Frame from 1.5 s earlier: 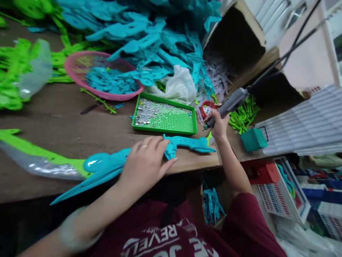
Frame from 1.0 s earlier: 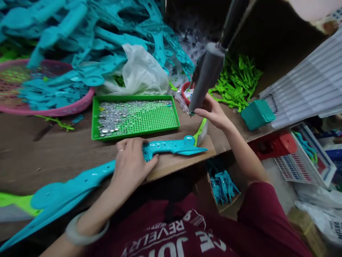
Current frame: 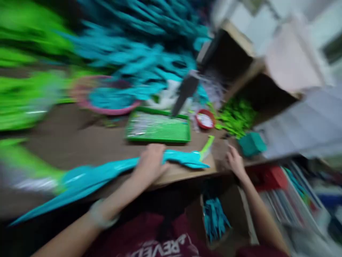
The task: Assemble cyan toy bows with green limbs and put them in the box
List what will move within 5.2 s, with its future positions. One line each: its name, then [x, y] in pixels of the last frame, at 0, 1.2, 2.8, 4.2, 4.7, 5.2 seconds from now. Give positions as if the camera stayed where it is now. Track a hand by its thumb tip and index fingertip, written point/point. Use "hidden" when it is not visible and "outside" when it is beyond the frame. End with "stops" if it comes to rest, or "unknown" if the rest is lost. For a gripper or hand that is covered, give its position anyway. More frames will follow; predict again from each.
cyan toy bow with green limbs: [136, 163] [133, 166] [142, 174] [149, 168] stops
small black-handled hammer: [228, 145] [207, 158] [181, 151] [209, 149] stops
left hand: [170, 160]/[172, 154] [170, 173]/[174, 156] [173, 183]/[175, 167] [182, 166]/[176, 159] [180, 166]/[175, 162] [180, 168]/[174, 163]

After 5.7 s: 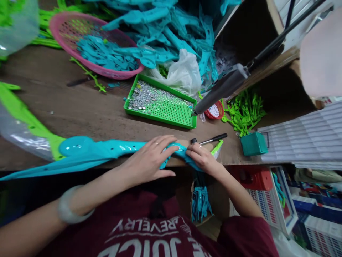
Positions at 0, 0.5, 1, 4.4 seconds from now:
cyan toy bow with green limbs: [136, 148] [136, 138] [142, 128] hidden
left hand: [174, 166]/[177, 149] [177, 156]/[177, 146] [138, 129]/[139, 119] [97, 1]/outside
right hand: [189, 156]/[184, 156] [215, 163]/[212, 157] [215, 152]/[214, 146] [74, 14]/[76, 10]

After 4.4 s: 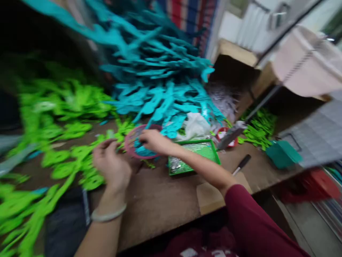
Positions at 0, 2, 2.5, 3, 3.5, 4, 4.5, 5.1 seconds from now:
handful of small cyan plastic pieces: hidden hidden [135, 128] [154, 147] [155, 148] [162, 150] [167, 155] [171, 157]
left hand: [149, 134]/[149, 128] [180, 162]/[175, 170] [145, 139]/[157, 136] [144, 141]/[151, 134] [141, 142]/[156, 134] [149, 143]/[162, 137] [152, 145]/[165, 140] [159, 147]/[169, 145]

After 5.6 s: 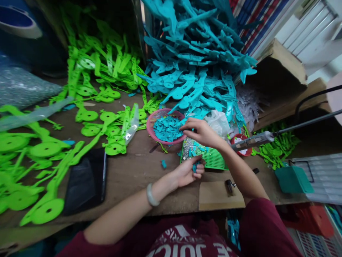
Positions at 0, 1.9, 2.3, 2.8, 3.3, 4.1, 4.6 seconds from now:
handful of small cyan plastic pieces: [195, 166] [194, 151] [195, 148] [196, 149] [202, 144] [198, 146] [198, 146]
left hand: [202, 156]/[203, 160] [167, 181]/[171, 175] [163, 189]/[166, 185] [165, 188]/[169, 185] [166, 188]/[169, 186] [167, 189]/[171, 185] [186, 170]/[185, 162]
right hand: [182, 132]/[178, 134] [208, 152]/[203, 150] [206, 149]/[194, 146] [194, 156]/[194, 152] [187, 152]/[187, 148] [182, 173]/[183, 166] [194, 158]/[200, 164]

